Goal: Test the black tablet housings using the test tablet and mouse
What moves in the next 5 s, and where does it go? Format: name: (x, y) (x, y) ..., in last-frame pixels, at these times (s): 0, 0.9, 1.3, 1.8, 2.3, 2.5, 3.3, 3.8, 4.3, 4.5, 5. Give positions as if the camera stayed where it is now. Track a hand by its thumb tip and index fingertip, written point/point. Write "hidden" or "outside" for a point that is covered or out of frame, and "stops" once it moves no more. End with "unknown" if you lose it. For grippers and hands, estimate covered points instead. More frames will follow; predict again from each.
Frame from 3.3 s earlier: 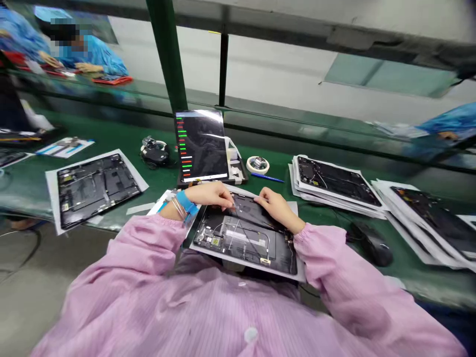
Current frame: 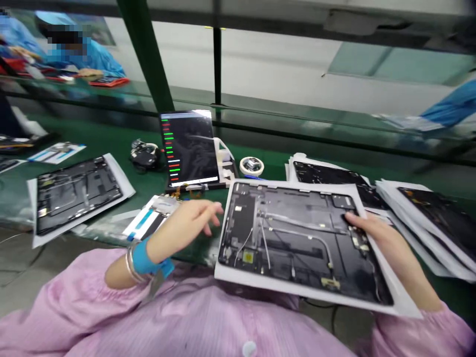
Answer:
black tablet housing on white sheet: (301, 241) (248, 240) (245, 239) (237, 236) (233, 240) (232, 239) (231, 238) (237, 244) (238, 237) (238, 238) (245, 244)
orange flex cable: hidden (208, 187) (207, 193) hidden hidden hidden hidden hidden (203, 210) stops
left hand: (222, 206)/(224, 208) (195, 182)/(200, 178) (197, 193)/(200, 194) (215, 207)/(216, 209) (215, 212)/(219, 215) (215, 212)/(219, 214) (216, 213)/(220, 215) (220, 212)/(221, 214) (199, 160)/(196, 145) (212, 168)/(209, 152) (256, 205)/(249, 200)
right hand: (336, 214)/(332, 213) (283, 222)/(281, 216) (278, 222)/(275, 215) (256, 213)/(257, 206) (220, 223)/(222, 220) (219, 215)/(224, 219) (223, 214)/(225, 225) (223, 213)/(226, 223) (221, 213)/(225, 222) (220, 214)/(223, 220) (328, 259)/(321, 238)

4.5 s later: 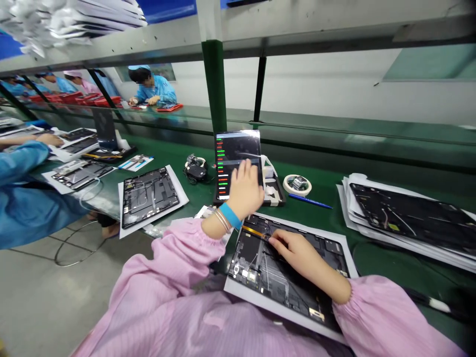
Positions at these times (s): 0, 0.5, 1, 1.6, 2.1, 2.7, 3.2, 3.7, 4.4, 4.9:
black tablet housing on white sheet: (289, 270) (295, 278) (283, 275) (283, 281) (285, 279) (292, 279) (303, 285) (282, 273) (287, 276) (288, 273)
black cable with straight plug: hidden outside outside (392, 310) (378, 300) (373, 305) (379, 304) (395, 312) (371, 297) (365, 293)
left hand: (263, 188)/(259, 172) (307, 234)/(298, 226) (310, 235)/(297, 234) (317, 244)/(303, 240) (317, 244)/(305, 241) (241, 160)/(236, 146) (332, 232)/(323, 228) (325, 242)/(311, 246) stops
right hand: (269, 239)/(271, 246) (443, 340)/(421, 301) outside (389, 317)/(372, 310) (377, 309)/(365, 300) (367, 311)/(358, 296) (383, 316)/(361, 299) (392, 314)/(372, 297) (371, 297)/(358, 285) (365, 296)/(353, 285)

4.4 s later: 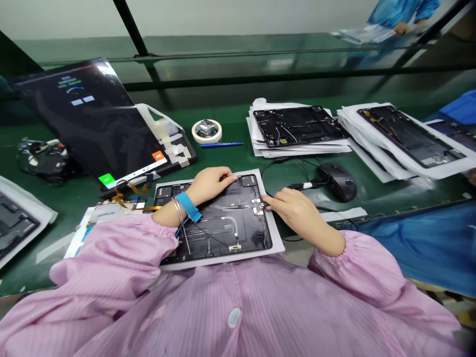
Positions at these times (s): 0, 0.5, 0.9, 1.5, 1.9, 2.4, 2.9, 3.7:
black cable with straight plug: (268, 204) (264, 203) (265, 201) (266, 200) (267, 199) (267, 202) (280, 235) (297, 261)
left hand: (237, 177)/(230, 183) (238, 176)/(232, 182) (85, 134)/(86, 121) (65, 164)/(59, 151) (80, 162)/(73, 139) (194, 194)/(207, 187) (241, 175)/(237, 179) (239, 177)/(231, 183)
right hand: (270, 203)/(264, 198) (266, 205)/(262, 199) (266, 207)/(264, 195) (267, 207)/(265, 194) (266, 208)/(265, 194) (267, 209)/(264, 196) (280, 236)/(276, 231) (281, 206)/(275, 206)

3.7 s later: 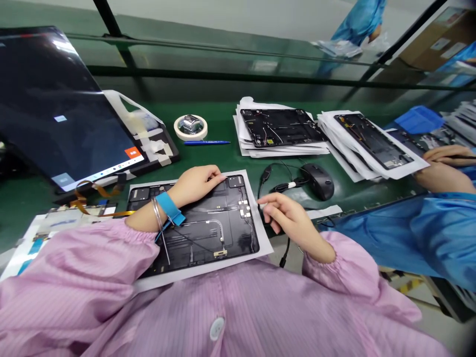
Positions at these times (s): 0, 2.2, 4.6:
black tablet housing on white sheet: (197, 224) (215, 221) (215, 220)
right hand: (268, 207)/(262, 207) (266, 201)/(265, 198) (274, 201)/(268, 189)

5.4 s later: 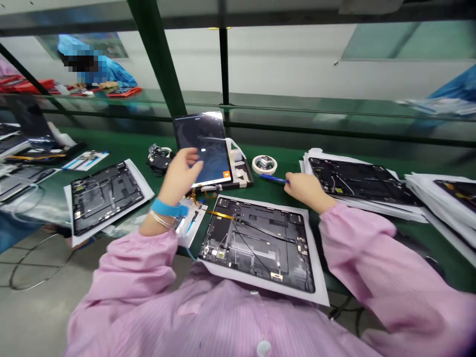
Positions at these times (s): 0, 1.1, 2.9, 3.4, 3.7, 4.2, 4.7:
black tablet housing on white sheet: (257, 244) (247, 246) (185, 182) (158, 194) (135, 204) stops
black tablet housing on white sheet: (361, 183) (361, 183) (361, 183) (361, 183) (365, 182) (374, 185) (377, 183)
blue pen: (277, 179) (339, 240) (279, 183) stops
left hand: (205, 161)/(202, 153) (245, 229)/(235, 224) (124, 182)/(127, 179) unknown
right hand: (288, 182)/(288, 182) (307, 229)/(310, 234) unknown

